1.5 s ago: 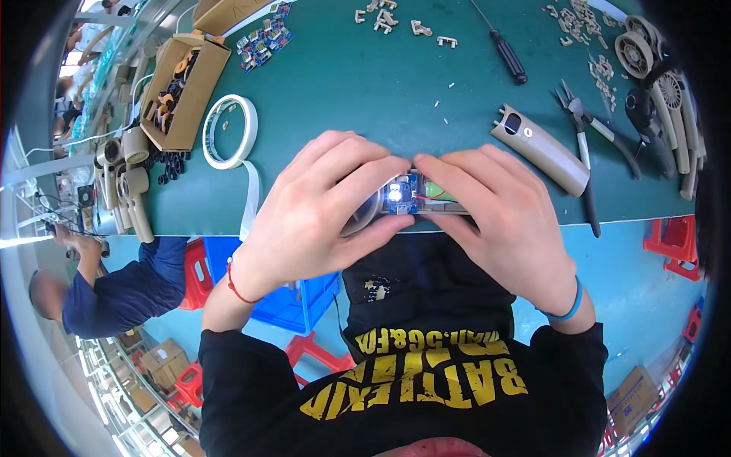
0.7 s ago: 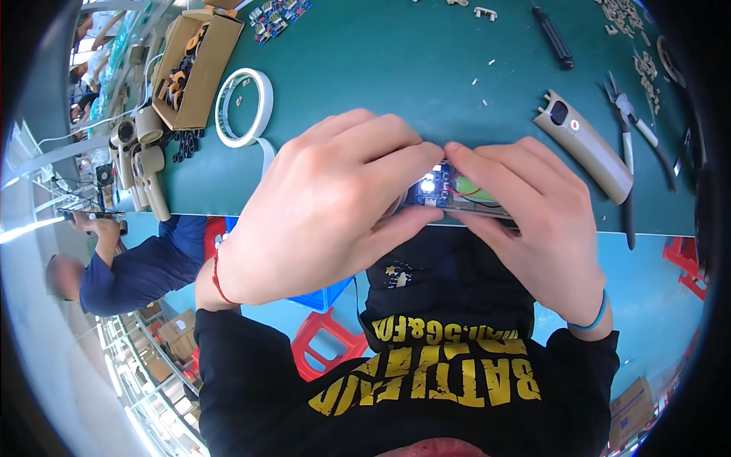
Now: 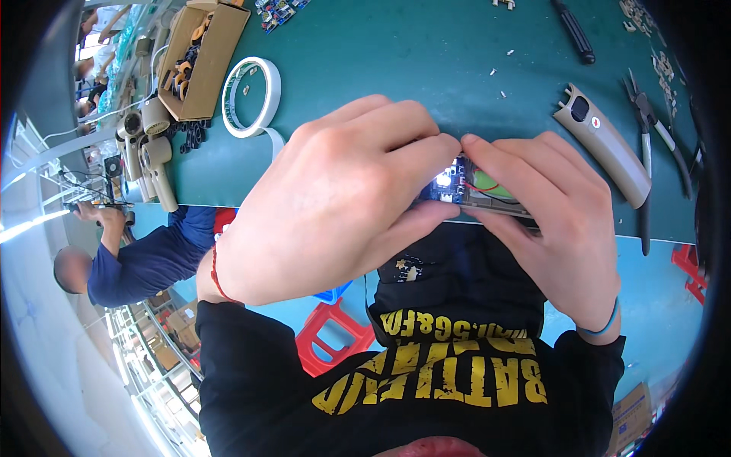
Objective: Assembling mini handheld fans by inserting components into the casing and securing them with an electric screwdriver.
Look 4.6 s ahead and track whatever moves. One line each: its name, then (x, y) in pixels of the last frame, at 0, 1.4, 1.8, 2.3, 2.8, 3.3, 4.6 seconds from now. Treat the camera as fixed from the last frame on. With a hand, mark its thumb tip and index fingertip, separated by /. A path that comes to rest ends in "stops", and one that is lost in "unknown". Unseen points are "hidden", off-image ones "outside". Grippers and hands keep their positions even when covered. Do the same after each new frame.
beige handheld fan body: (450, 183) (455, 182) (454, 185) (464, 193) (473, 197) (467, 182) (480, 188)
left hand: (426, 210)/(450, 152) (426, 210)/(451, 151) (425, 215)/(449, 157) (426, 219)/(444, 159) (428, 215)/(448, 159) (434, 206)/(448, 153) (448, 222)/(483, 167)
right hand: (491, 211)/(476, 145) (480, 222)/(488, 151) (480, 224)/(487, 157) (479, 226)/(487, 163) (478, 225)/(486, 162) (485, 224)/(494, 155) (480, 243)/(498, 154)

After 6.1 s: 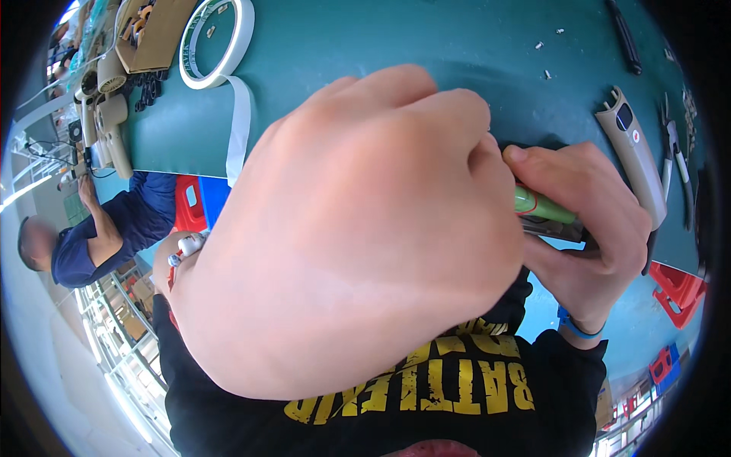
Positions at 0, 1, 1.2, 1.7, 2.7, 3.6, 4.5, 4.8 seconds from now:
beige handheld fan body: (531, 211) (468, 183) (459, 185) (471, 184) (512, 200) (516, 197) (473, 176) (476, 178)
black-handled manual screwdriver: (623, 32) (623, 32) (623, 32) hidden (544, 198) (595, 228) (641, 67) (620, 46)
left hand: (443, 215)/(499, 158) (434, 200)/(464, 148) (425, 203)/(458, 150) (435, 201)/(462, 151) (461, 232)/(499, 166) (454, 215)/(484, 151) (446, 202)/(464, 145) (451, 209)/(467, 148)
right hand: (502, 222)/(521, 164) (493, 229)/(519, 157) (547, 208)/(585, 130) unknown

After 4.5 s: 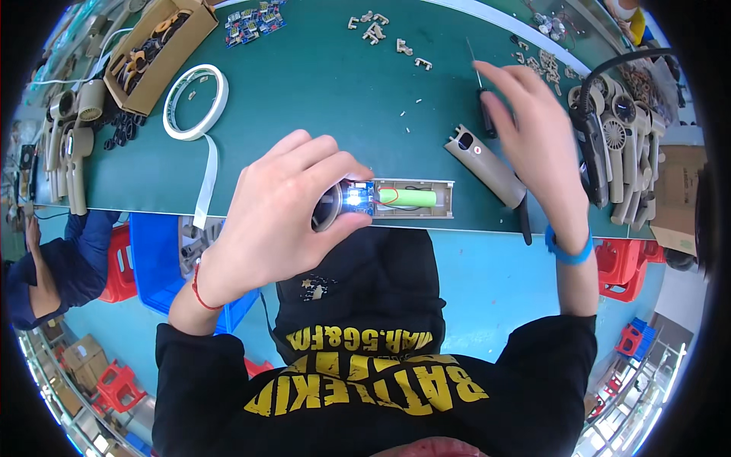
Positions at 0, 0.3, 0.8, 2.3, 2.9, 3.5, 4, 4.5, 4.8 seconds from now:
beige handheld fan body: (365, 199) (368, 199) (370, 204) (373, 186) (380, 182) (384, 186) stops
black-handled manual screwdriver: (483, 103) (459, 91) stops
black corded electric screwdriver: (592, 154) (592, 154) (636, 125) (544, 178) (519, 206) (507, 211) (526, 209) (484, 183) (443, 148)
left hand: (351, 221)/(358, 180) (355, 224)/(359, 181) (355, 230)/(360, 185) (373, 211)/(388, 185) (380, 208)/(381, 193) (370, 207)/(382, 195) (372, 207)/(383, 166) (365, 210)/(372, 173) (368, 210)/(373, 172)
right hand: (504, 96)/(492, 66) (589, 152)/(603, 135) (624, 112)/(618, 56) (692, 182)/(669, 154) (689, 237)/(665, 202) (667, 259)/(667, 244) (655, 292)/(664, 258) (693, 239)/(618, 195) (644, 181)/(573, 129)

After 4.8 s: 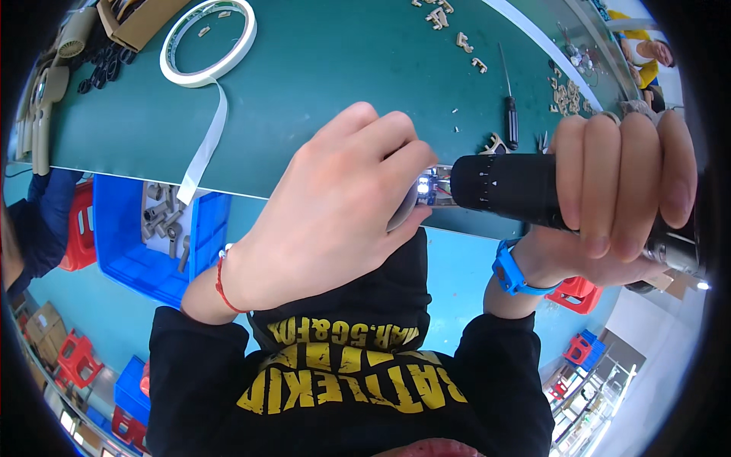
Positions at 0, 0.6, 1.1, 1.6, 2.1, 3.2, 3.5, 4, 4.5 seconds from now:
beige handheld fan body: (428, 187) (439, 186) (417, 189) (411, 189) (420, 183) (414, 190) stops
black corded electric screwdriver: (571, 192) (599, 216) (643, 222) (633, 228) (653, 211) (602, 171) stops
left hand: (406, 206)/(428, 169) (412, 200)/(430, 164) (410, 205)/(420, 170) (407, 208)/(415, 175) (399, 203)/(420, 169) (399, 218)/(415, 171) (400, 216)/(416, 173) (401, 217)/(413, 166) (395, 218)/(413, 170)
right hand: (684, 267)/(664, 224) (637, 306)/(633, 252) (692, 252)/(590, 235) (692, 260)/(578, 231) (684, 237)/(645, 177) (548, 185)/(555, 176) (526, 171)/(527, 162) (457, 201)/(469, 173) (518, 176)/(530, 152)

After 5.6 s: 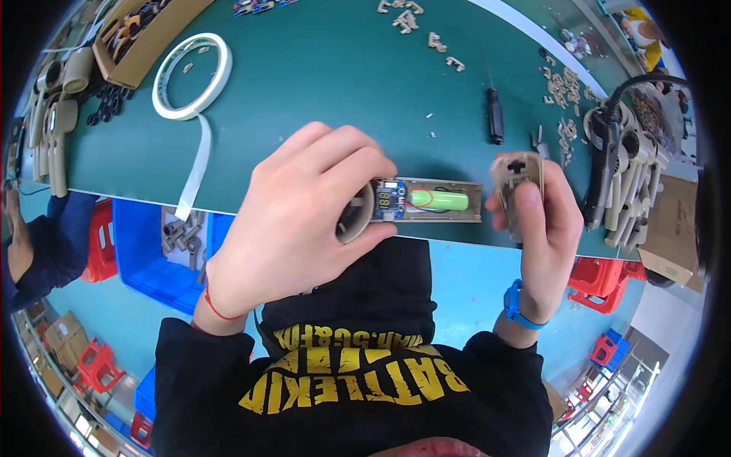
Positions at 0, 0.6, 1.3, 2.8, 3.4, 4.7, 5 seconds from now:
beige handheld fan body: (393, 201) (377, 199) (372, 206) (382, 204) (389, 217) (406, 200) (407, 201)
beige fan handle cover: (517, 192) (417, 195) (409, 205) (425, 236) (429, 235) (524, 188) (501, 183)
left hand: (370, 230)/(383, 178) (390, 246)/(392, 145) (376, 238)/(387, 150) (370, 218)/(378, 150) (377, 240)/(377, 147) (369, 207)/(371, 137) (367, 210)/(370, 143)
right hand: (520, 182)/(498, 159) (419, 229)/(406, 153) (414, 235)/(395, 170) (421, 261)/(434, 204) (415, 255)/(424, 196) (537, 167)/(506, 160) (499, 172)/(486, 181)

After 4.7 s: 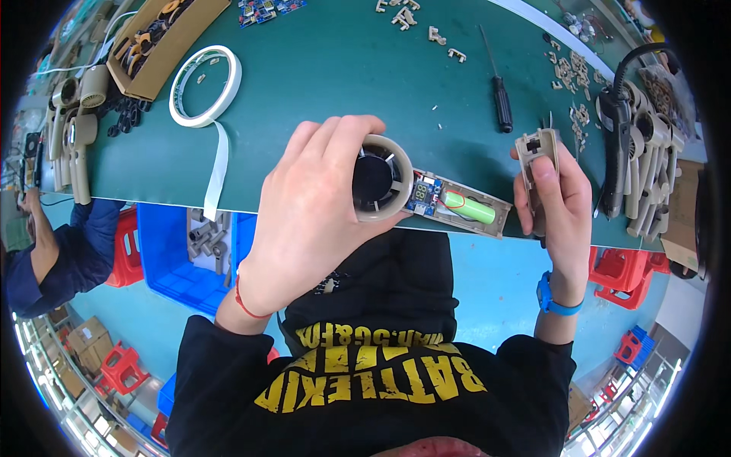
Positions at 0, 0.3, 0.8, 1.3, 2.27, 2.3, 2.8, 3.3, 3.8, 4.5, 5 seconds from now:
beige handheld fan body: (418, 193) (419, 195) (421, 195) (418, 196) (414, 198) (413, 197) (414, 200) (400, 206) (401, 215) (395, 203) (394, 177)
beige fan handle cover: (537, 177) (514, 174) (511, 174) (523, 167) (455, 216) (454, 215) (448, 216) (451, 225) (450, 245) (443, 227) (447, 216)
right hand: (547, 154)/(518, 150) (511, 162)/(500, 172) (516, 168)/(496, 135) (525, 182)/(512, 138) (441, 240)/(444, 185) (441, 241)/(444, 186) (435, 239)/(440, 186) (462, 263)/(464, 206) (455, 276)/(473, 225) (455, 247)/(472, 206) (447, 239)/(466, 197)

